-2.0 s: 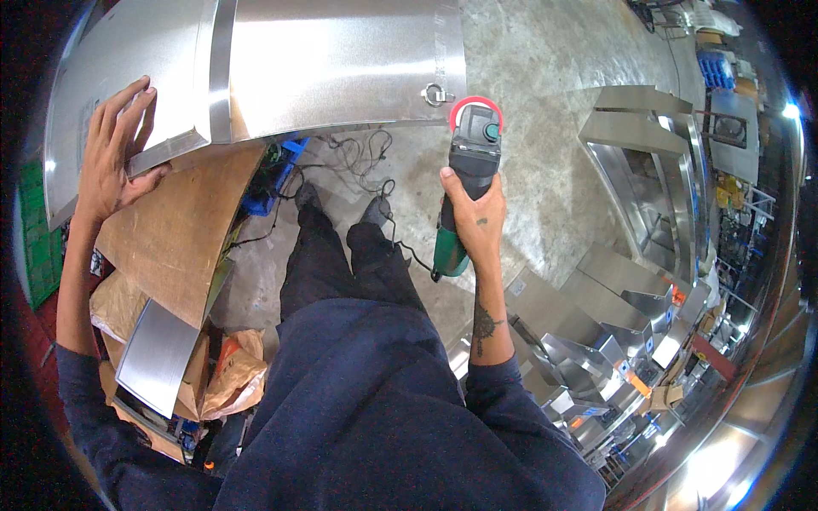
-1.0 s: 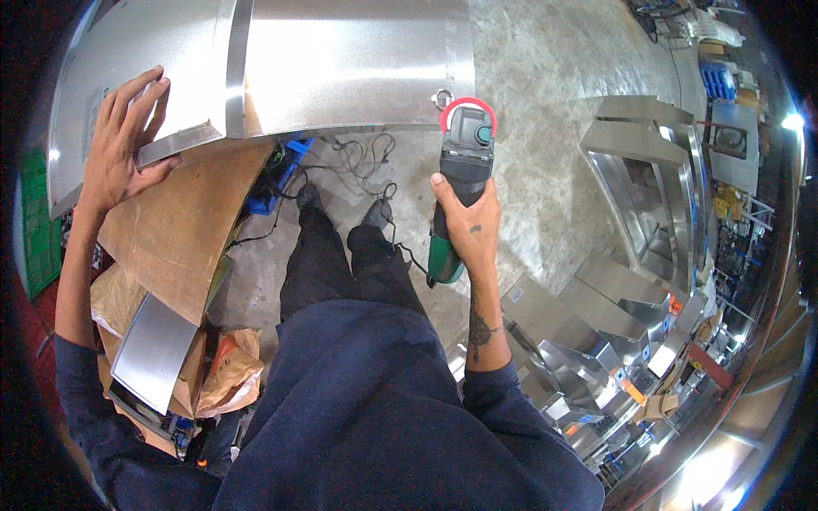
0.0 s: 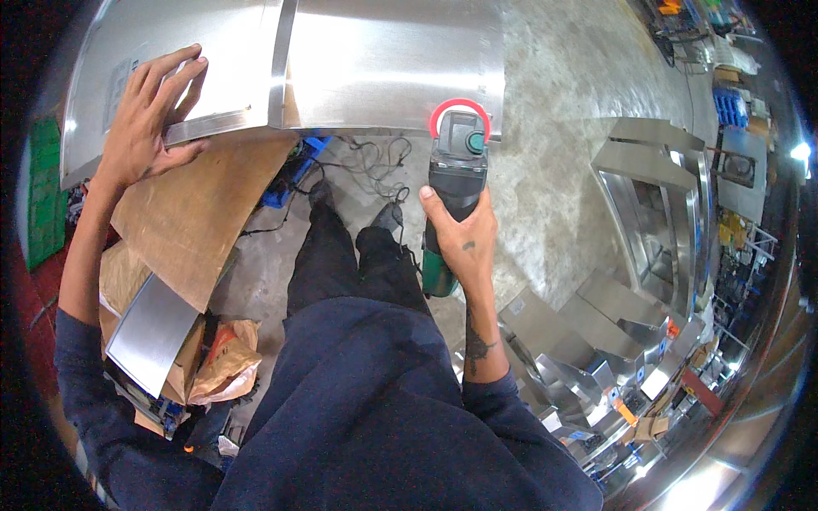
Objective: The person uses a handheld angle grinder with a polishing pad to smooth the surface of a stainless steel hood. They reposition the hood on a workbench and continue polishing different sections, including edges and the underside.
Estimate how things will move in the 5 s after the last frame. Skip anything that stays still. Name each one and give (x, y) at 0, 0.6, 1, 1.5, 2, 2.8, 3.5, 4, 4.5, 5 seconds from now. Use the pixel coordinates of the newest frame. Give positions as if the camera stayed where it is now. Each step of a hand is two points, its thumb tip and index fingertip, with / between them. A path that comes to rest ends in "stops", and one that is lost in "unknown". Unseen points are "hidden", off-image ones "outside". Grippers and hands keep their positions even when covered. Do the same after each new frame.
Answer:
green and black angle grinder with red polishing pad: (454, 190) (425, 188) (404, 187) (365, 191) (340, 192) (404, 201) (484, 252) (479, 245) (493, 264) (506, 250)
left hand: (196, 137)/(201, 60) (203, 138)/(205, 58) (205, 134)/(209, 60) (209, 137)/(210, 59) (214, 136)/(212, 59) (397, 287)/(359, 240) (465, 319)/(435, 268) (461, 339)/(425, 271) (426, 352)/(440, 282) (354, 250)/(373, 222)
right hand: (425, 190)/(451, 188) (392, 195)/(421, 180) (368, 198)/(404, 179) (328, 204)/(365, 183) (300, 207)/(337, 186) (368, 166)/(370, 145) (503, 233)/(464, 213) (496, 233)/(444, 207) (515, 243)/(493, 236) (520, 226)/(509, 224)

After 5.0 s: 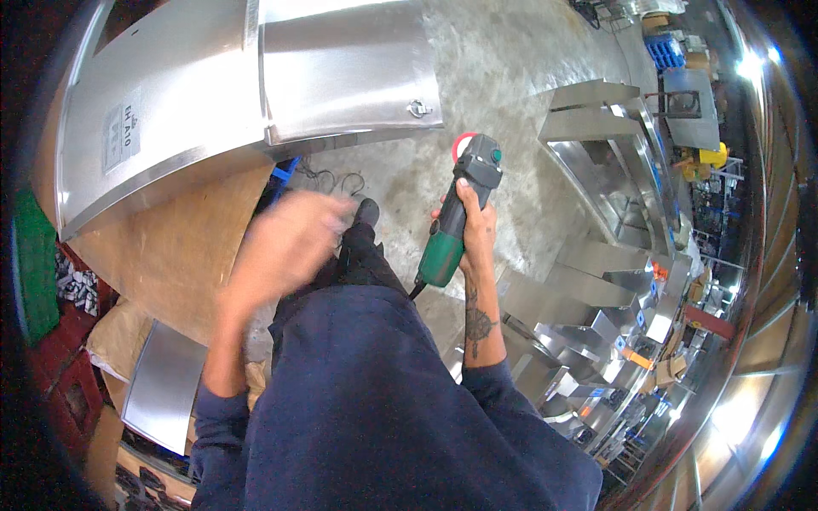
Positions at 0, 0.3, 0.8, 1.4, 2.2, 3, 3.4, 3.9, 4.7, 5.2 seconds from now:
green and black angle grinder with red polishing pad: (460, 207) (463, 187) (459, 182) (458, 183) (451, 181) (441, 182) (445, 182) (430, 181) (381, 188) (341, 199)
left hand: (332, 229)/(342, 204) (127, 132)/(134, 130) (126, 131)/(136, 145) (129, 130)/(138, 147) (130, 126)/(138, 144) (131, 126)/(139, 143) (131, 126)/(140, 144) (135, 124)/(142, 141) (141, 121)/(143, 135) (146, 120)/(145, 127)
right hand: (464, 182)/(457, 187) (467, 163)/(457, 176) (458, 158)/(450, 172) (455, 161)/(450, 174) (445, 160)/(443, 172) (434, 161)/(434, 170) (440, 160)/(439, 170) (421, 163)/(424, 171) (364, 175)/(373, 178) (320, 185)/(334, 188)

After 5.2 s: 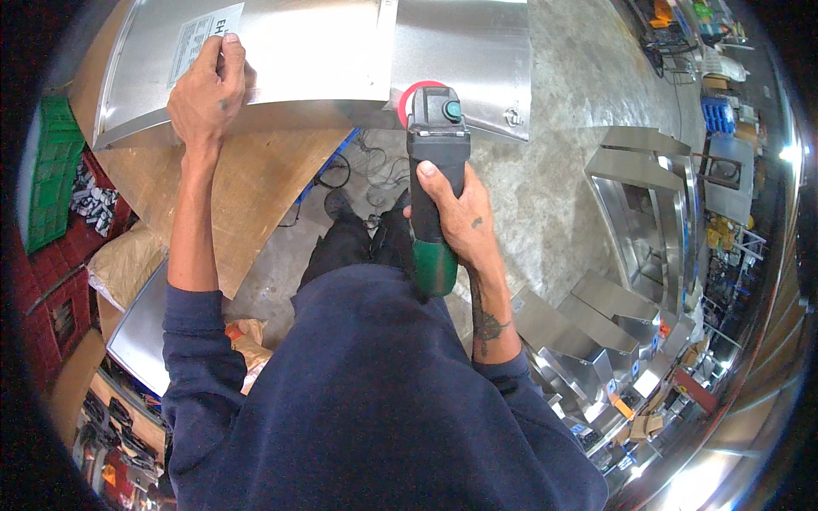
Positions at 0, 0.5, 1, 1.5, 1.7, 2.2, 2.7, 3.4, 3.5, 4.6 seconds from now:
green and black angle grinder with red polishing pad: (435, 183) (415, 189) (453, 183) (422, 164) (410, 181) (411, 184) stops
left hand: (237, 41)/(230, 50) (238, 40)/(230, 49) (248, 63)/(238, 56) (431, 245)/(406, 197) (426, 259)/(411, 231) (439, 254)/(426, 232) (441, 246)/(428, 228) (445, 249)/(432, 231) (446, 251)/(433, 232) (445, 242)/(435, 227)
right hand: (423, 163)/(425, 169) (408, 157)/(403, 168) (456, 160)/(438, 160) (432, 166)/(405, 161) (414, 191)/(392, 173) (417, 200)/(398, 164) (414, 193)/(399, 165) (418, 195)/(401, 162) (419, 197)/(401, 162) (419, 187)/(400, 158)

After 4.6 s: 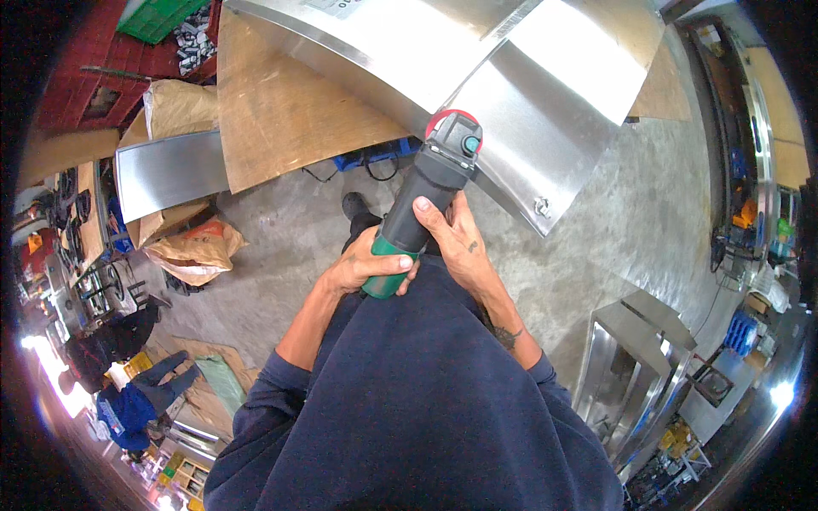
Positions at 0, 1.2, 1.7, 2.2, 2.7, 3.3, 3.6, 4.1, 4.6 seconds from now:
green and black angle grinder with red polishing pad: (424, 201) (442, 183) (442, 195) (442, 191) (445, 190) (436, 197) (442, 191) (445, 189) (547, 176)
left hand: (411, 262)/(416, 249) (452, 262)/(447, 208) (453, 232)/(458, 204) (450, 224)/(455, 198) (453, 232)/(460, 203) (451, 239)/(455, 209) (453, 226)/(458, 200) (459, 230)/(466, 205) (500, 224)/(493, 172)
right hand: (419, 201)/(427, 176) (418, 223)/(445, 178) (416, 212)/(454, 189) (419, 207)/(455, 181) (422, 210)/(459, 182) (414, 219)/(455, 186) (419, 209)/(460, 179) (423, 211)/(462, 182) (525, 170)/(533, 165)

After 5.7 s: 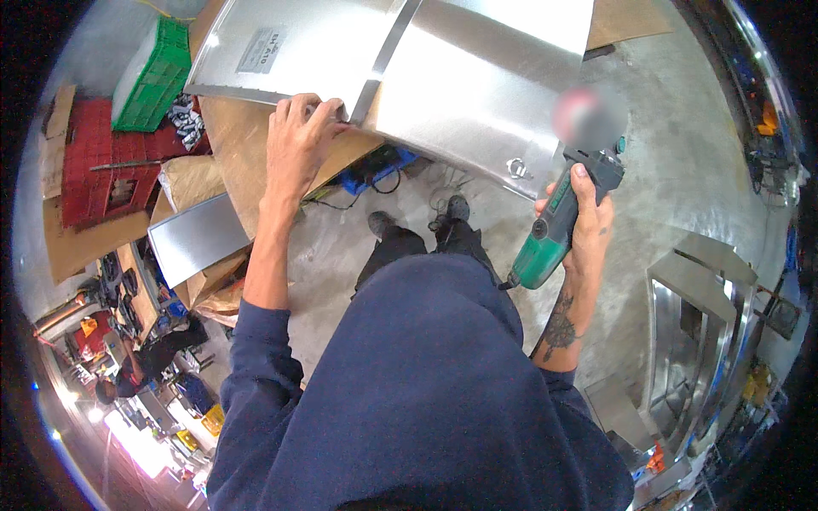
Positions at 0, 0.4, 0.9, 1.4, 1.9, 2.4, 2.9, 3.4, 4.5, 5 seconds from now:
green and black angle grinder with red polishing pad: (569, 198) (572, 212) (568, 275) (525, 333) (535, 314) (597, 216) (628, 69) (544, 21) (622, 76) (580, 102)
stainless steel range hood: (396, 70) (396, 70) (396, 70) (415, 26) (376, 23) (346, 7) (346, 7) (346, 7) outside outside
left hand: (343, 128)/(336, 100) (494, 292)/(514, 228) (461, 282)/(502, 245) (400, 63)/(388, 34) (281, 72)/(276, 53) (483, 230)/(498, 165) (641, 145)/(613, 86) (607, 72)/(577, 55) (663, 69)/(628, 74) (629, 89)/(606, 98)
right hand: (580, 164)/(569, 171) (612, 183)/(579, 186) (625, 270)/(595, 252) (575, 340)/(552, 317) (585, 322)/(561, 300) (634, 205)/(602, 197) (666, 81)/(617, 64) (584, 8)/(584, 9) outside outside

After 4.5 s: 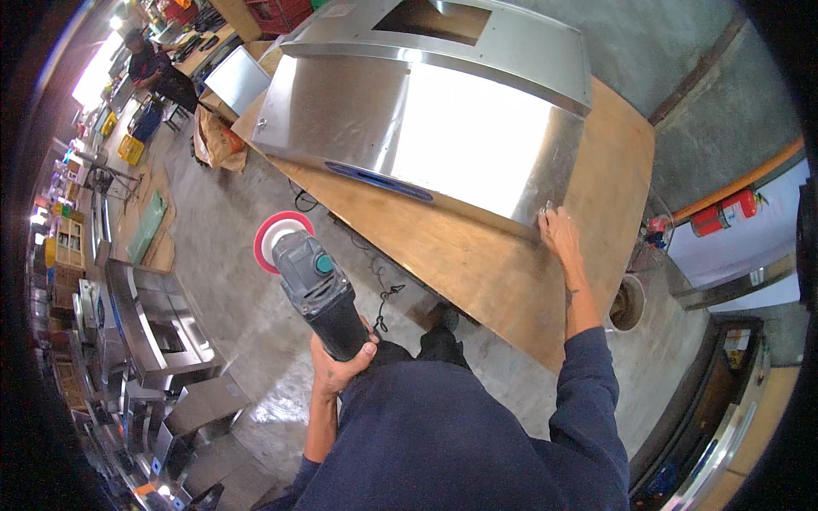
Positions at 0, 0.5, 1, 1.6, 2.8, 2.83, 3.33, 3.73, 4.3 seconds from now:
green and black angle grinder with red polishing pad: (318, 291) (318, 282) (309, 279) (310, 235) (311, 255) (308, 261) (344, 273) (392, 294) (403, 219)
stainless steel range hood: (432, 109) (453, 151) (469, 141) (441, 110) (358, 101) (358, 101) (358, 101) (534, 128) (516, 122)
left hand: (374, 346)/(353, 312) (360, 327)/(345, 309) (355, 315)/(333, 300) (346, 249)/(321, 250) (348, 293)/(320, 274) (350, 296)/(320, 277) (401, 303)/(361, 287) (458, 325)/(441, 315) (444, 271)/(423, 248)
right hand: (540, 214)/(548, 217) (522, 260)/(530, 271) (526, 246)/(540, 239) (378, 167)/(366, 155) (376, 182)/(377, 174) (372, 189)/(372, 181) (472, 142)/(476, 136) (591, 141)/(601, 141) (583, 163)/(593, 160)

